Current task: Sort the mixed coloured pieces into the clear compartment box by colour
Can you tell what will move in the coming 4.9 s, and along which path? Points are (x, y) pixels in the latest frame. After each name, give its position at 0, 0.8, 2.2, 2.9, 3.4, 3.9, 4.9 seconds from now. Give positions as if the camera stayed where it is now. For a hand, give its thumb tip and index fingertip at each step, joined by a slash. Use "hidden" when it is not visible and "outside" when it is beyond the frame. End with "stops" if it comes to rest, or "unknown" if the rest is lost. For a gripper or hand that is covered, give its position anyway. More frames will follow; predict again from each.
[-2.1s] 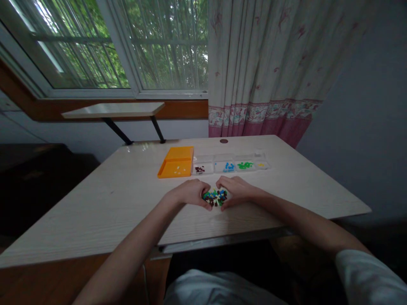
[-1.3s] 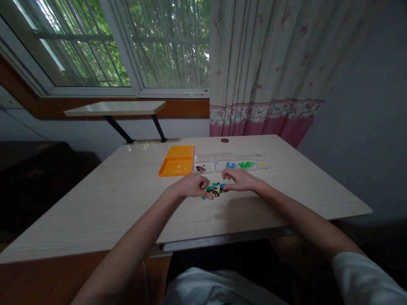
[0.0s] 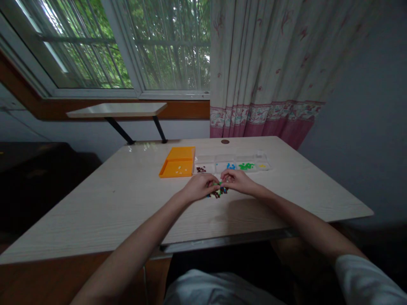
small green piece: (218, 183) (219, 182) (246, 162) hidden hidden hidden hidden
small white piece: hidden hidden hidden (219, 181) (219, 179) (210, 171) hidden
left hand: (219, 187)/(219, 184) (216, 186)/(217, 184) (216, 193)/(217, 194) (217, 184)/(217, 185) (216, 181)/(217, 181) (209, 173)/(210, 173) (200, 173)/(201, 173)
right hand: (221, 186)/(222, 181) (219, 187)/(219, 181) (247, 163)/(246, 161) (222, 185)/(220, 183) (223, 182)/(222, 180) (223, 195)/(223, 192) (223, 183)/(224, 185)

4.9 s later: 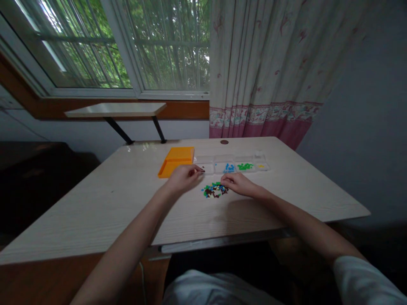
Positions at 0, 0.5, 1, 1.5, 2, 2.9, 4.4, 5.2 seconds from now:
small green piece: hidden (216, 182) (223, 172) (228, 168) (238, 160) hidden hidden hidden
small green piece: hidden hidden hidden hidden hidden (217, 180) (236, 161) hidden
left hand: (198, 173)/(199, 173) (215, 185)/(215, 183) (210, 181)/(213, 178) (209, 184)/(214, 184) (209, 183)/(211, 184) (216, 180)/(215, 181) (201, 191)/(201, 193) (214, 180)/(214, 183)
right hand: (221, 183)/(222, 185) (220, 182)/(220, 184) (225, 176)/(224, 172) (230, 172)/(227, 168) (240, 163)/(240, 161) (219, 184)/(219, 181) (238, 165)/(237, 163) (219, 183)/(218, 181)

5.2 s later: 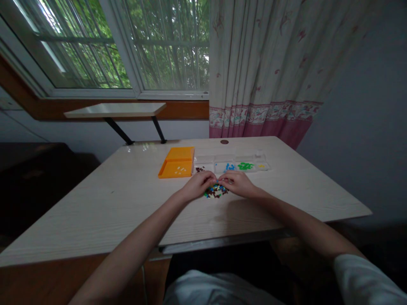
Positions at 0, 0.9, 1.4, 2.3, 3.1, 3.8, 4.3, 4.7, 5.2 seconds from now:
small blue piece: (217, 180) (228, 169) (230, 165) hidden hidden hidden hidden hidden hidden
left hand: (215, 181)/(215, 183) (208, 183)/(214, 184) (206, 181)/(210, 181) (218, 179)/(217, 182) (216, 179)/(216, 177) (211, 175)/(211, 173) (185, 168)/(183, 169) (198, 171)/(198, 172) (215, 182)/(216, 183)
right hand: (220, 183)/(219, 181) (230, 171)/(228, 171) (233, 166)/(232, 165) (220, 181)/(219, 179) (220, 179)/(219, 179) (225, 186)/(226, 185) (225, 187)/(225, 186) (226, 183)/(225, 183) (220, 181)/(219, 183)

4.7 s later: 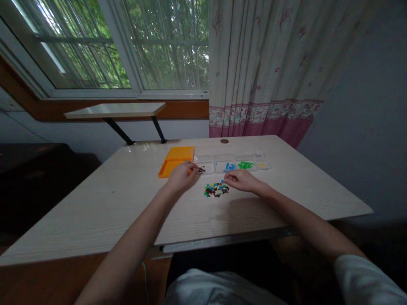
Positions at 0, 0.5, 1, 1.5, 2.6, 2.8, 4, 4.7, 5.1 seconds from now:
small blue piece: (223, 180) (217, 180) (224, 170) (229, 164) hidden hidden hidden hidden hidden
small green piece: hidden hidden hidden hidden hidden hidden (211, 179) (216, 182) (230, 166)
left hand: (197, 171)/(198, 171) (215, 181)/(215, 182) (210, 178)/(211, 179) (206, 184)/(210, 186) (217, 180)/(216, 182) (217, 179)/(216, 181) (209, 180)/(209, 180) (213, 185)/(214, 184) (207, 184)/(215, 184)
right hand: (225, 182)/(225, 182) (219, 180)/(219, 182) (226, 172)/(223, 170) (232, 167)/(230, 164) (219, 181)/(218, 179) (220, 181)/(218, 178) (241, 167)/(238, 166) (219, 185)/(220, 185) (232, 169)/(230, 168)

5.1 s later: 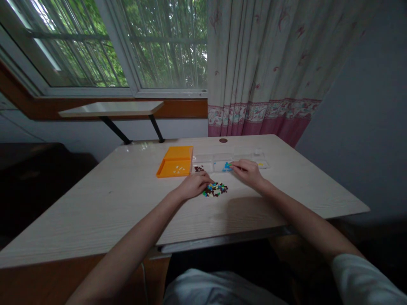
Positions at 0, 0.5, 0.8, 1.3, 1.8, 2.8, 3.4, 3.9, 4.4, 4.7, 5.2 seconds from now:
small green piece: (230, 165) (230, 164) (236, 160) hidden hidden hidden hidden hidden hidden hidden hidden
small yellow piece: hidden hidden hidden hidden (216, 175) (226, 166) (231, 162) (261, 161) hidden hidden hidden
small yellow piece: hidden hidden hidden hidden hidden hidden hidden hidden (216, 180) (218, 179) (229, 165)
left hand: (207, 183)/(214, 184) (207, 182)/(210, 183) (206, 182)/(208, 183) (209, 178)/(209, 181) (218, 176)/(214, 174) (208, 181)/(212, 182) (206, 183)/(208, 184) (207, 182)/(208, 183) (212, 177)/(214, 180) (215, 179)/(216, 181) (208, 181)/(213, 182)
right hand: (232, 168)/(229, 167) (233, 167)/(229, 165) (239, 163)/(236, 162) (239, 164)/(236, 164) (219, 178)/(217, 176) (228, 169)/(225, 168) (235, 164)/(231, 164) (265, 160)/(263, 161) (226, 177)/(224, 175) (219, 182)/(219, 181) (230, 168)/(228, 167)

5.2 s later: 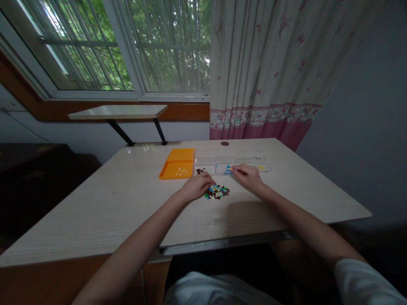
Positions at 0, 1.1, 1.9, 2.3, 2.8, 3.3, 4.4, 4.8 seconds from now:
small yellow piece: (231, 169) (232, 167) (262, 163) hidden hidden hidden hidden hidden
small blue piece: hidden hidden hidden hidden (218, 181) (219, 180) (231, 166) hidden
left hand: (210, 185)/(215, 185) (208, 182)/(208, 185) (207, 184)/(208, 185) (209, 184)/(211, 185) (217, 181)/(216, 184) (218, 182)/(217, 185) (210, 187)/(212, 189) (210, 189)/(214, 189)
right hand: (232, 171)/(230, 170) (235, 170)/(232, 169) (263, 162)/(263, 163) (226, 182)/(225, 183) (222, 183)/(220, 181) (223, 182)/(221, 181) (234, 166)/(232, 165) (229, 174)/(227, 174)

